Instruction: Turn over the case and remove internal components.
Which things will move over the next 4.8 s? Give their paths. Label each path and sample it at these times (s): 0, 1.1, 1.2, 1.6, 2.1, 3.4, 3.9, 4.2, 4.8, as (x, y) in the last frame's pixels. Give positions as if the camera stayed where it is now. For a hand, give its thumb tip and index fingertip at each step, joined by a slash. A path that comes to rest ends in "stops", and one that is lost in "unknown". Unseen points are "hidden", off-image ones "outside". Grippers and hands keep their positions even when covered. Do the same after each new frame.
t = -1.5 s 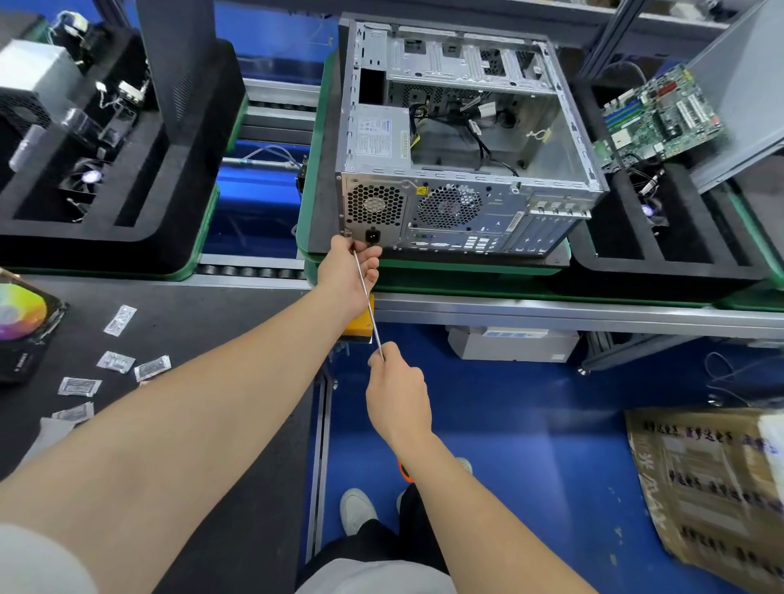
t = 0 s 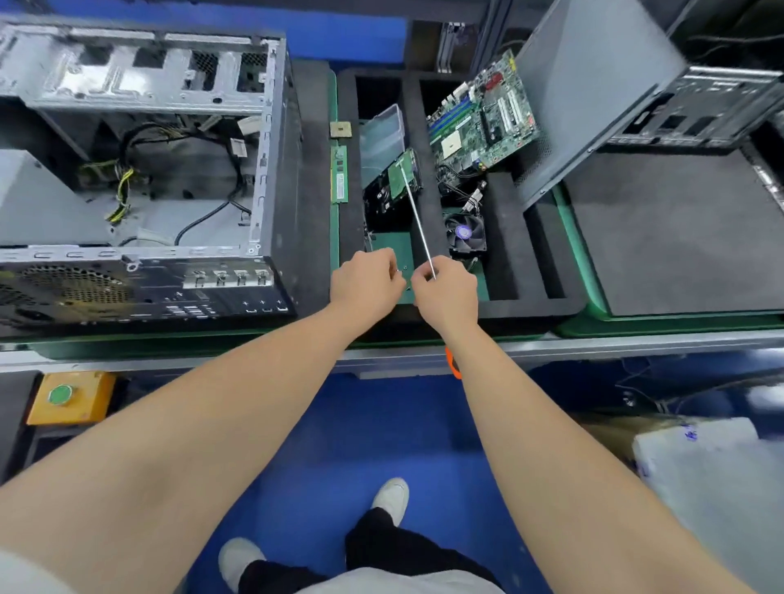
orange and black screwdriver: (434, 274) (304, 309) (253, 325) outside (32, 500) (88, 486) (48, 503) (82, 478) (35, 517)
left hand: (396, 269)/(391, 275) (277, 172)/(297, 138) (203, 170)/(211, 123) outside outside (72, 350)/(79, 339) (72, 371)/(64, 365) (73, 373)/(72, 366) outside
right hand: (424, 271)/(420, 278) (293, 249)/(269, 273) (228, 259)/(202, 290) outside outside (73, 456)/(40, 454) (16, 472)/outside (75, 475)/(54, 503) (17, 486)/outside

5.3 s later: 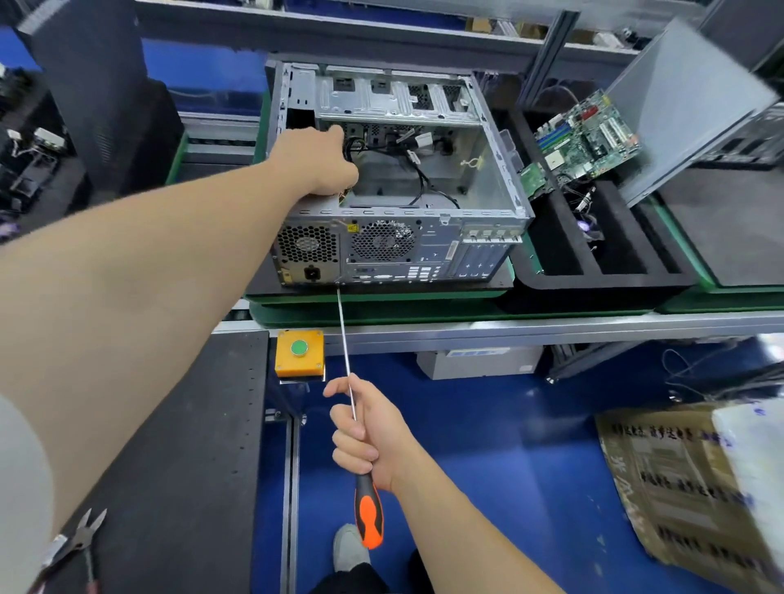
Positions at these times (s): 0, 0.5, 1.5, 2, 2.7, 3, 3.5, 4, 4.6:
orange and black screwdriver: (354, 414) (351, 412) (355, 414) (355, 417) (369, 416) (363, 416) (383, 396) (375, 408) (382, 385)
left hand: (343, 173)/(328, 156) (343, 166)/(331, 167) (342, 157)/(329, 166) (340, 159)/(327, 167) (340, 161)/(327, 168) (339, 161)/(328, 169) (339, 160)/(328, 168) (339, 158)/(326, 167) (345, 163)/(331, 152)
right hand: (347, 383)/(322, 399) (344, 376)/(349, 412) (346, 389)/(334, 397) (352, 384)/(335, 407) (357, 385)/(342, 396) (354, 390)/(338, 406) (379, 386)/(374, 408) (364, 381)/(341, 385) (381, 375)/(384, 389)

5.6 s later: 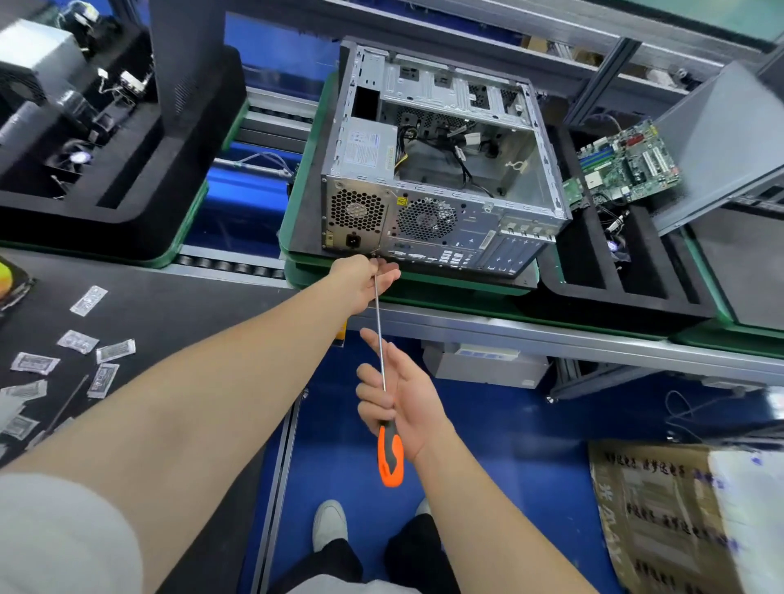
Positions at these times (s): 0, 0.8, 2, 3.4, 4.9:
orange and black screwdriver: (383, 377) (381, 374) (395, 373) (397, 359) (383, 369)
right hand: (375, 347)/(352, 342) (379, 363)/(370, 372) (384, 353)/(367, 342) (399, 367)/(401, 376) (375, 371)/(370, 378)

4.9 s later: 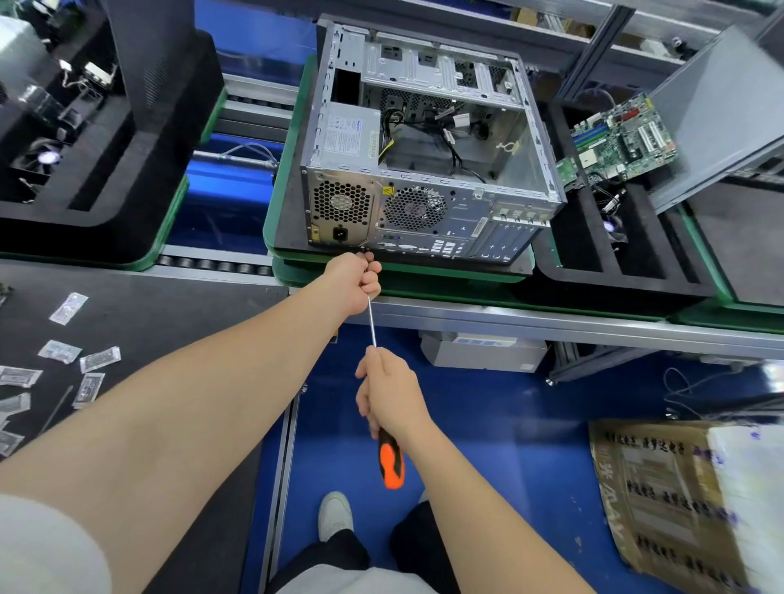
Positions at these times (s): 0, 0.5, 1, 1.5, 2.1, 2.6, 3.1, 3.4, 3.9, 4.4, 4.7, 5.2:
orange and black screwdriver: (377, 365) (370, 374) (385, 366) (375, 372) (382, 370) (384, 372) (465, 348) (562, 296) (623, 245) (611, 244) (616, 236) (565, 187)
left hand: (362, 265)/(373, 261) (360, 267)/(370, 260) (363, 267)/(374, 260) (363, 262)/(383, 255) (359, 258)/(382, 254) (364, 256)/(381, 257) (471, 281)/(476, 285) (551, 287)/(546, 296) (594, 240)/(600, 251) (559, 246)/(560, 247) (564, 245)/(563, 244) (547, 195)/(552, 181)
right hand: (369, 368)/(364, 376) (361, 354)/(349, 366) (379, 350)/(372, 368) (366, 350)/(347, 355) (382, 357)/(364, 367) (384, 364)/(367, 374) (455, 349)/(439, 355) (545, 305)/(523, 312) (608, 247)/(594, 259) (596, 245)/(587, 257) (599, 239)/(591, 247) (543, 211)/(534, 196)

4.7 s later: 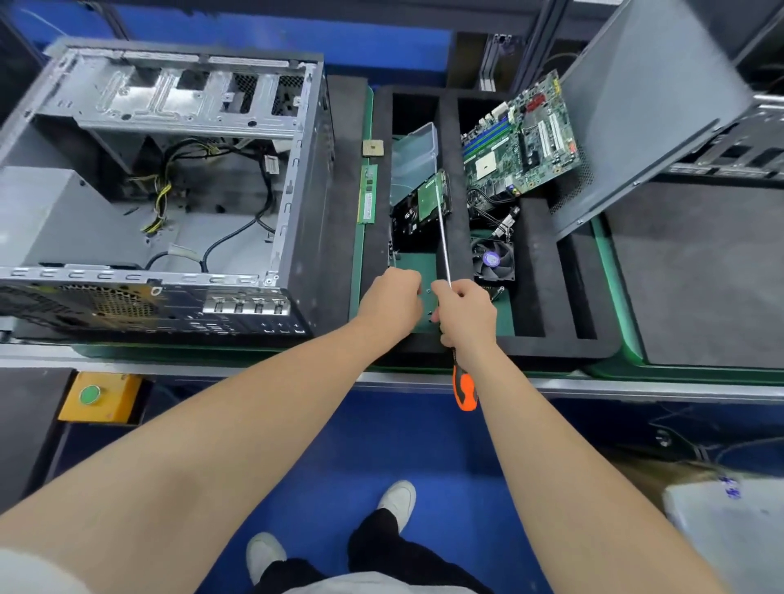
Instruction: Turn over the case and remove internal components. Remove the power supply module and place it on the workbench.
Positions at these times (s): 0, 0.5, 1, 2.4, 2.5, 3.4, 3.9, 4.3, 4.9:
orange and black screwdriver: (450, 291) (364, 235) (346, 227) (328, 256) (328, 256) hidden hidden hidden hidden
grey metal power supply unit: (51, 230) (51, 230) (51, 230) (51, 230) (51, 230) (76, 233) stops
left hand: (408, 295)/(413, 292) (347, 245)/(355, 225) (346, 266)/(341, 239) (283, 138)/(295, 104) (225, 142)/(238, 109) (18, 166)/(8, 169) (22, 167)/(5, 160) (11, 163)/(1, 159) (12, 164)/outside
right hand: (443, 290)/(439, 298) (366, 258)/(363, 235) (347, 243)/(349, 233) (302, 134)/(299, 123) (251, 135)/(248, 122) (15, 154)/(120, 197) (31, 159)/(125, 185) (30, 155)/(124, 182) (30, 153)/(118, 179)

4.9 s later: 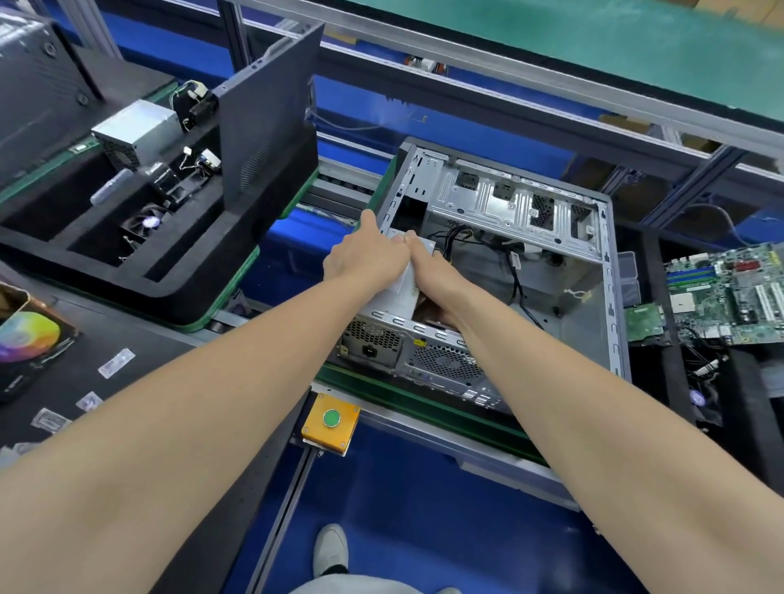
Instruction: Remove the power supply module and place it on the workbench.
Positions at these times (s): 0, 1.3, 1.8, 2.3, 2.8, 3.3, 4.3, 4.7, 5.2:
grey metal power supply unit: (392, 287) (395, 283) (399, 280) (402, 279) (404, 276) (405, 274) (404, 267) (404, 269) (406, 262)
left hand: (396, 235)/(370, 223) (401, 230)/(369, 214) (407, 228)/(373, 228) (410, 226)/(370, 224) (409, 224)/(372, 227) (406, 224)/(372, 225) (406, 229)/(365, 225) (405, 230)/(369, 221) (390, 227)/(368, 228)
right hand: (405, 228)/(417, 250) (409, 228)/(410, 258) (417, 222)/(416, 250) (419, 222)/(409, 250) (418, 221)/(410, 252) (419, 217)/(407, 246) (415, 221)/(391, 264) (416, 220)/(388, 253) (406, 258)/(412, 248)

